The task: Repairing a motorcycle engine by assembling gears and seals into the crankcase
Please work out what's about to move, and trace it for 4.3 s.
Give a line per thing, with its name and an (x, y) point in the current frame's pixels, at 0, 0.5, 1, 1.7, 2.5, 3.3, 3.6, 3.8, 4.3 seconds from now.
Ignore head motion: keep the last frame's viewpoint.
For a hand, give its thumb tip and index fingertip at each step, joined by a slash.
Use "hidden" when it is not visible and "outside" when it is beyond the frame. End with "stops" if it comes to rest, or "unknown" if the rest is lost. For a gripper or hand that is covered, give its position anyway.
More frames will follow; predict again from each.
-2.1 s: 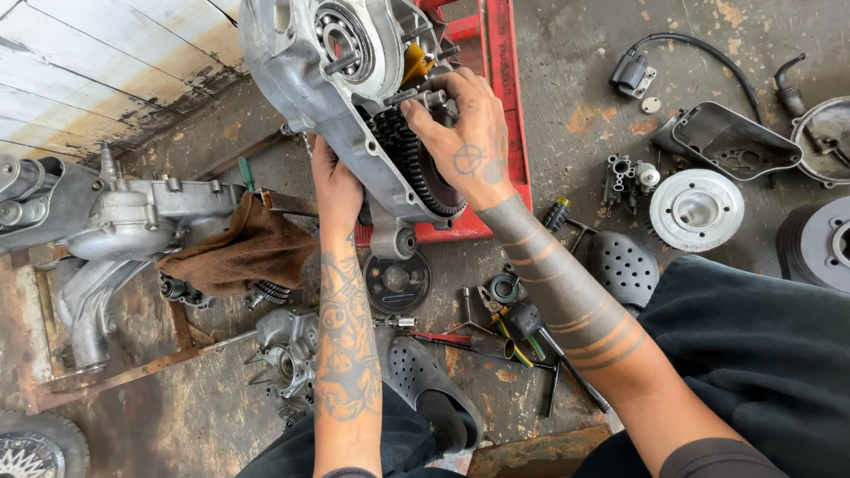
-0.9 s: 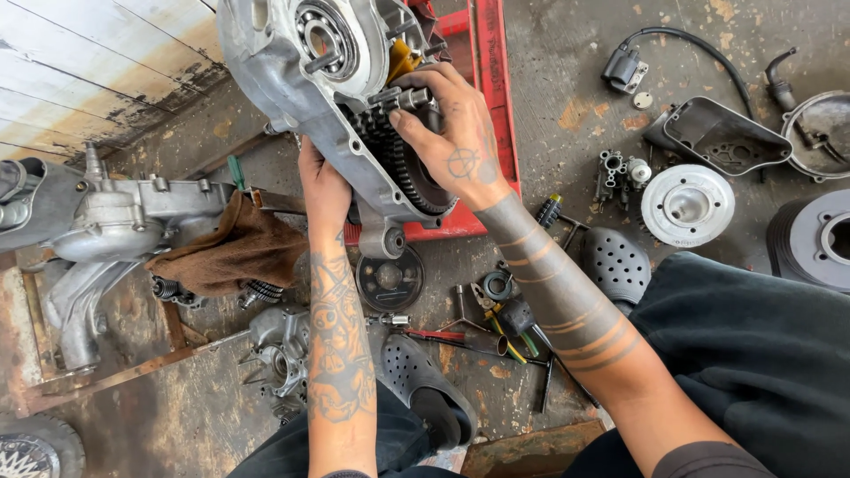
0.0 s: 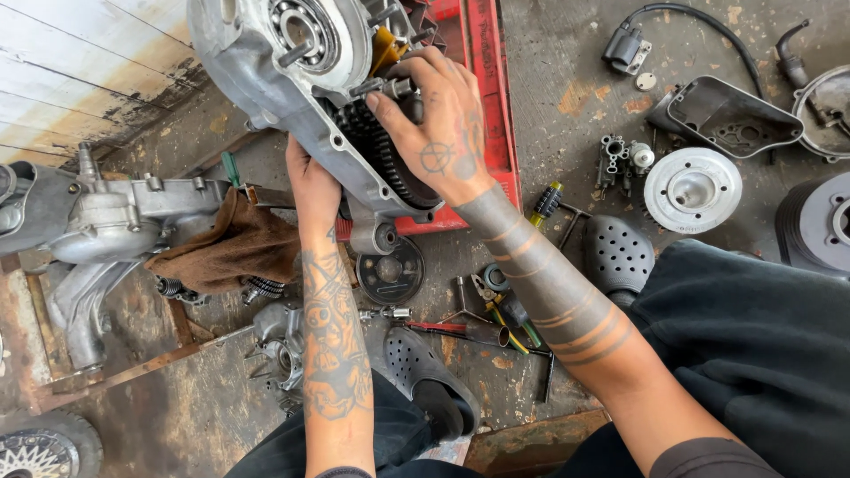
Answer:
silver engine crankcase half: (292, 88) (287, 84) (283, 85) (294, 69) (298, 66) (311, 85) (317, 99) (309, 93) (325, 113)
small gear cluster shaft: (377, 96) (380, 93) (382, 94) (402, 83) (400, 82) (371, 95) (358, 112) (351, 120) (356, 136)
left hand: (330, 137)/(330, 112) (334, 134)/(335, 108) (337, 133)/(338, 104) (347, 131)/(348, 99) (347, 135)/(348, 100) (332, 139)/(331, 116) (327, 140)/(331, 125) (318, 137)/(324, 117) (315, 185)/(324, 161)
right hand: (372, 102)/(393, 78) (370, 99)/(392, 81) (366, 102)/(396, 86) (376, 96)/(404, 76) (381, 96)/(410, 71) (379, 105)/(391, 70) (371, 104)/(393, 84) (371, 114)/(384, 82) outside

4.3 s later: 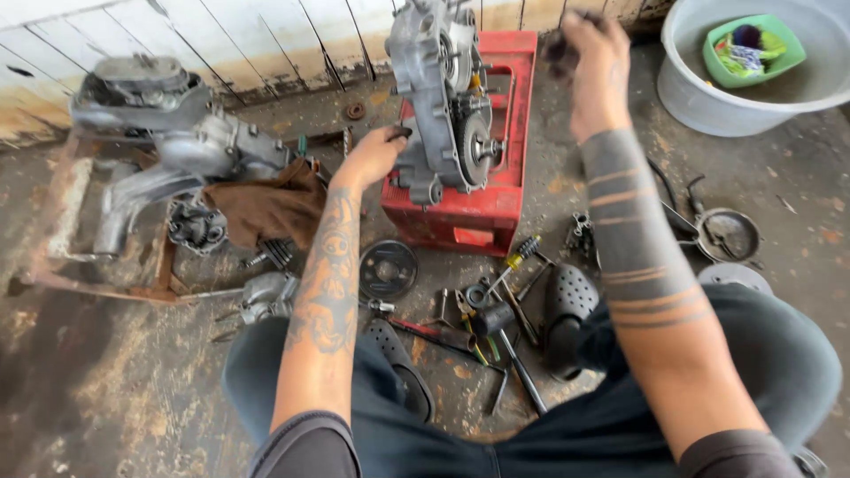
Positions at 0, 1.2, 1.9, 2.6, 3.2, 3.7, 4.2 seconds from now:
silver engine crankcase half: (428, 100) (426, 95) (431, 110) (436, 122) (436, 123) (432, 119) (435, 127)
large steel gear with shaft: (475, 146) (482, 149) (487, 161) (491, 165) (487, 163) stops
left hand: (401, 143)/(407, 135) (459, 160)/(424, 114) (463, 171)/(430, 128) stops
right hand: (574, 26)/(565, 23) (487, 185)/(502, 115) (480, 196)/(506, 122) (493, 206)/(504, 120) (484, 203)/(504, 121) (481, 169)/(510, 127) (480, 182)/(497, 120)

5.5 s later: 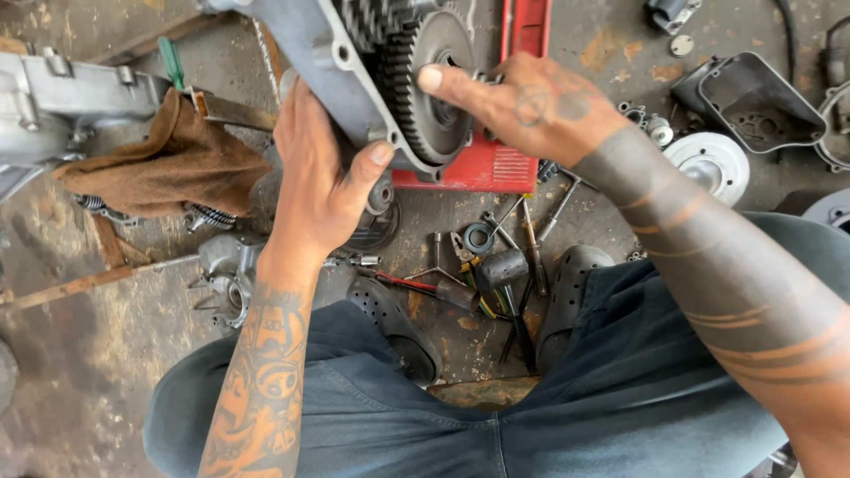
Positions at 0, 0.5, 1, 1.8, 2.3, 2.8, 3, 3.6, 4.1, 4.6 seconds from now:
silver engine crankcase half: (321, 50) (330, 62) (330, 53) (332, 58) (333, 56) (355, 87) (359, 91) (332, 64) (308, 15) (317, 15)
large steel gear with shaft: (436, 90) (441, 85) (449, 91) (447, 95) (453, 91) (456, 86) (448, 92) (437, 91) (437, 86) (454, 68)
left hand: (383, 149)/(332, 64) (384, 149)/(330, 58) (400, 157)/(337, 65) (400, 157)/(339, 67) (400, 155)/(341, 67) (414, 159)/(337, 66) (412, 159)/(340, 64) (393, 154)/(337, 62) (389, 144)/(324, 53) (399, 152)/(325, 53)
right hand: (466, 99)/(456, 84) (441, 157)/(467, 19) (451, 175)/(475, 18) (452, 177)/(467, 17) (445, 130)/(489, 31) (452, 117)/(472, 68) (447, 144)/(449, 47) (431, 166)/(452, 23) (409, 125)/(461, 54) (425, 109)/(476, 56)

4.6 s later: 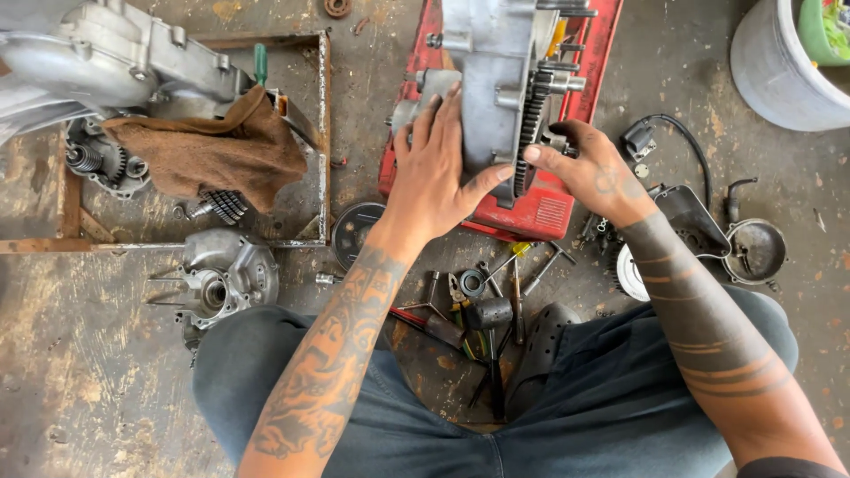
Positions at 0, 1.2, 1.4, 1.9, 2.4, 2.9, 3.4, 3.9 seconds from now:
silver engine crankcase half: (491, 66) (492, 38) (492, 38) (492, 38) (492, 38) (512, 36) (510, 34) (497, 50)
red plastic crate: (545, 119) (545, 99) (549, 89) (542, 93) (540, 89) (554, 94) (561, 93) (556, 107)
left hand: (517, 173)/(461, 94) (405, 122)/(401, 124) (412, 123)/(408, 136) (402, 145)/(396, 136) (403, 155)/(399, 145) (419, 145)/(411, 144) (409, 147)/(403, 142) (402, 161)/(403, 150)
right hand: (518, 153)/(545, 131) (559, 189)/(602, 159) (558, 186)/(599, 156) (563, 187)/(603, 156) (569, 178)/(609, 144) (589, 157)/(624, 124) (588, 162)/(628, 126) (587, 164)/(628, 126)

